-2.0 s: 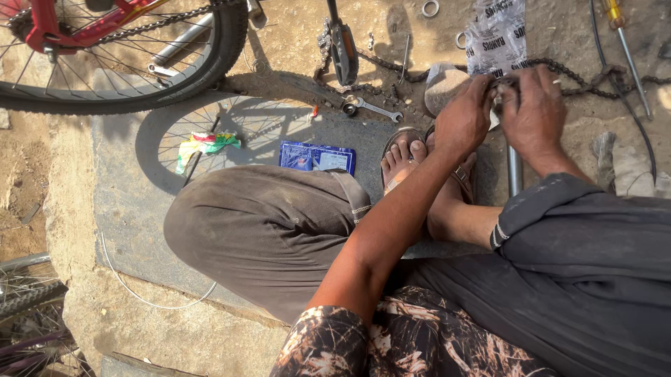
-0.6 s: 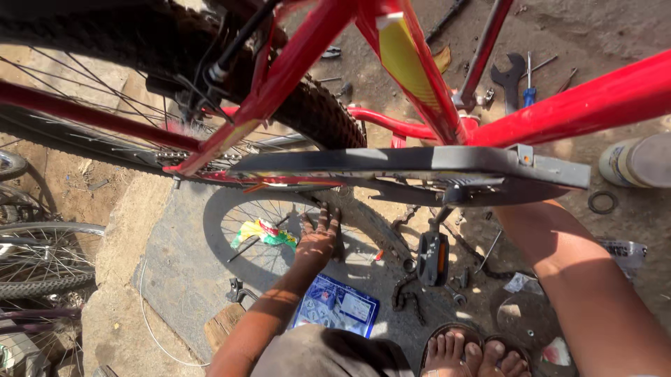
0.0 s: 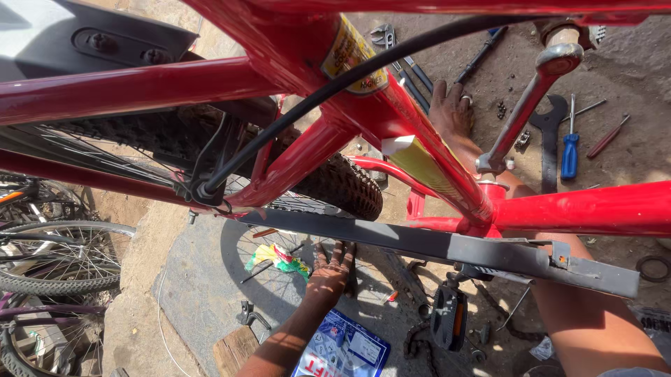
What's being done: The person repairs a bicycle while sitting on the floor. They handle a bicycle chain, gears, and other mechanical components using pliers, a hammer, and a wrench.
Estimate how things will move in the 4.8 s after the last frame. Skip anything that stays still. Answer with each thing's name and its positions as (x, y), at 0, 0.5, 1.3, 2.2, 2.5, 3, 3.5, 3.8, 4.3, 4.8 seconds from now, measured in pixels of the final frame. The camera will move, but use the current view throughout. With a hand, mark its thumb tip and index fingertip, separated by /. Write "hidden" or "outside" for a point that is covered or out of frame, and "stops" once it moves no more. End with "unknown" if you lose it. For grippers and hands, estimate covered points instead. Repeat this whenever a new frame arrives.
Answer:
pink-handled pliers: hidden hidden hidden hidden hidden (587, 311) outside outside outside outside
bicycle drive chain: (416, 340) (416, 340) (416, 340) (416, 340) (416, 340) (416, 340) outside (456, 308) outside outside
silver groove-joint pliers: (404, 65) (415, 84) hidden (546, 306) (535, 301) stops
left hand: (348, 292)/(352, 243) (349, 291)/(356, 249) (352, 288)/(358, 248) (355, 295)/(359, 246) (356, 292)/(361, 243) (348, 276)/(350, 232) outside (452, 357)/(459, 347) outside outside
right hand: (453, 202)/(450, 179) (455, 202)/(451, 181) (466, 206)/(461, 193) (539, 259)/(546, 254) (493, 208)/(495, 197) (605, 326)/(628, 304) outside outside outside outside

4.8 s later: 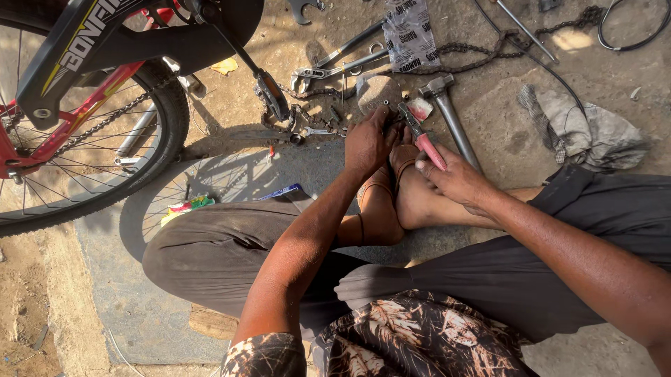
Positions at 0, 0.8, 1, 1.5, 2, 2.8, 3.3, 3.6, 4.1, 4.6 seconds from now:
pink-handled pliers: (420, 137) (416, 143) (417, 131) (421, 133) (418, 143) (415, 139) (423, 158) (428, 139) (428, 147) (457, 142)
bicycle drive chain: (320, 123) (316, 125) (315, 123) (319, 123) (316, 121) (314, 109) (308, 119) (305, 119) (292, 129) (305, 143)
left hand: (397, 126)/(388, 118) (392, 123)/(384, 118) (393, 123)/(386, 116) (392, 125)/(389, 115) (393, 120)/(384, 119) (381, 117)/(385, 107) (384, 126)/(395, 109) (381, 121)/(391, 101) (376, 117)/(384, 98) (395, 105)/(392, 95)
right hand: (417, 165)/(417, 155) (421, 172)/(417, 170) (419, 167)/(420, 148) (414, 159)/(426, 167) (425, 172)/(419, 169) (417, 162)/(411, 162) (428, 178)/(423, 169) (424, 166)/(426, 140) (445, 165)/(434, 172) (457, 168)/(452, 148)

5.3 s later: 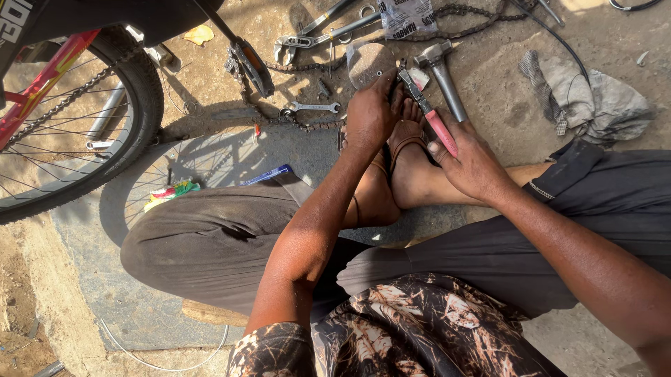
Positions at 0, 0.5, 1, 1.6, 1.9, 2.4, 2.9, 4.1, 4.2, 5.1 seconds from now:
pink-handled pliers: (428, 110) (406, 111) (398, 111) (419, 131) (416, 127) (441, 105) (475, 81) stops
bicycle drive chain: (299, 125) (295, 150) (289, 154) (284, 148) (288, 144) (281, 132) (288, 129) stops
small metal ring: (367, 12) (367, 12) (367, 12) (367, 12) (367, 12) (367, 12) (367, 12) (355, 57) (354, 60) (347, 65)
left hand: (400, 88)/(395, 71) (396, 104)/(378, 89) (381, 105)/(367, 95) (369, 98)/(377, 75) (377, 98)/(381, 75) (358, 84)/(366, 72) (364, 82)/(356, 76) (359, 83)/(348, 81) (359, 83)/(349, 81) (361, 89)/(358, 102)
right hand: (429, 144)/(443, 109) (415, 131)/(429, 129) (411, 130)/(423, 121) (418, 148)/(415, 141) (414, 139)/(412, 145) (461, 128)/(484, 100) (411, 58)/(411, 40) (380, 75)/(371, 69) (383, 80)/(372, 75) (371, 87)/(358, 67)

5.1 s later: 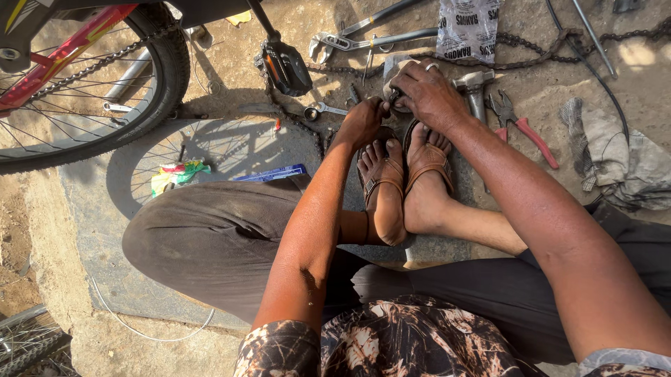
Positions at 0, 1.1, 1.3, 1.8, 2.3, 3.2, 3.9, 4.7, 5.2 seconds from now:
steel hammer: (477, 105) (427, 94) (431, 84) (430, 79) (418, 93) (421, 99) (430, 75) (427, 106) (446, 59)
bicycle drive chain: (310, 131) (313, 144) (311, 143) (312, 141) (318, 142) (305, 139) (302, 130) (307, 124) (302, 119)
small metal ring: (396, 92) (387, 79) stops
left hand: (389, 103)/(383, 115) (394, 110)/(379, 110) (392, 103)/(379, 109) (392, 95)/(382, 104) (386, 84)/(382, 98) (391, 92)/(382, 99) (391, 87)/(386, 94) stops
right hand: (401, 104)/(392, 82) (432, 113)/(445, 117) (429, 110)/(442, 107) (436, 105)/(453, 106) (425, 116)/(441, 108) (436, 124)/(453, 108) (434, 105)/(453, 100) (435, 130)/(454, 124) (429, 86)/(444, 69)

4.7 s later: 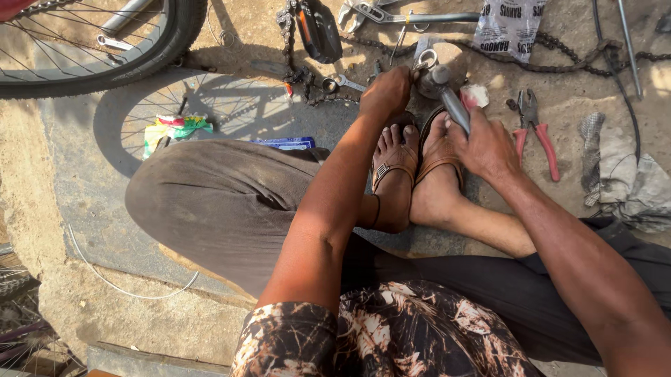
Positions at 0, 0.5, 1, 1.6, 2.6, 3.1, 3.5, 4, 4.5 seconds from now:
pink-handled pliers: (533, 129) (533, 129) (533, 129) (533, 129) (518, 130) (514, 137) (539, 125) (623, 145) (508, 117)
steel hammer: (449, 98) (485, 51) (520, 56) (472, 61) (499, 149) stops
bicycle drive chain: (312, 99) (309, 94) (310, 87) (313, 81) (300, 86) (313, 98) (336, 85) (338, 84) (347, 90)
left hand: (412, 75)/(402, 82) (413, 73)/(404, 80) (416, 74)/(405, 78) (414, 74)/(403, 78) (415, 62)/(407, 56) (448, 82)/(447, 58) (458, 74)/(459, 52) (460, 67)/(458, 54) (465, 74)/(464, 56)
right hand: (449, 125)/(467, 122) (456, 78)/(472, 62) (482, 77)/(499, 58) (460, 92)/(479, 96) (491, 141)/(515, 133) (501, 123)/(498, 132) (469, 138)/(474, 111) (533, 146)/(548, 125) (450, 141)/(479, 104)

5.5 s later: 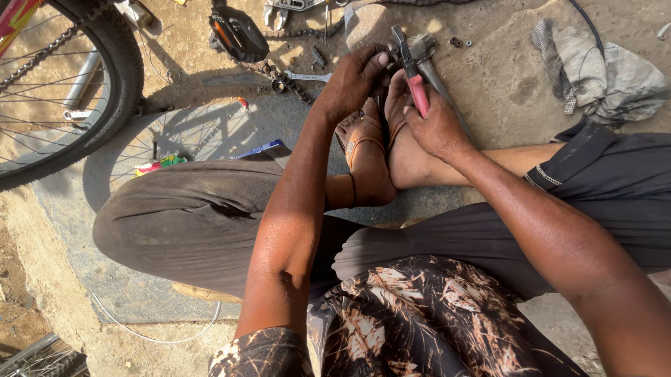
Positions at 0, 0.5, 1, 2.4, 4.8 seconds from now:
bicycle drive chain: (296, 90) (287, 125) (280, 131) (269, 132) hidden
left hand: (386, 52)/(389, 55) (380, 70)/(377, 73) (382, 72)/(378, 80) (362, 43)/(369, 43) unknown
right hand: (406, 106)/(412, 90) (408, 107)/(417, 98) (411, 106)/(418, 99) (408, 92)/(412, 74) (409, 95)/(422, 81)

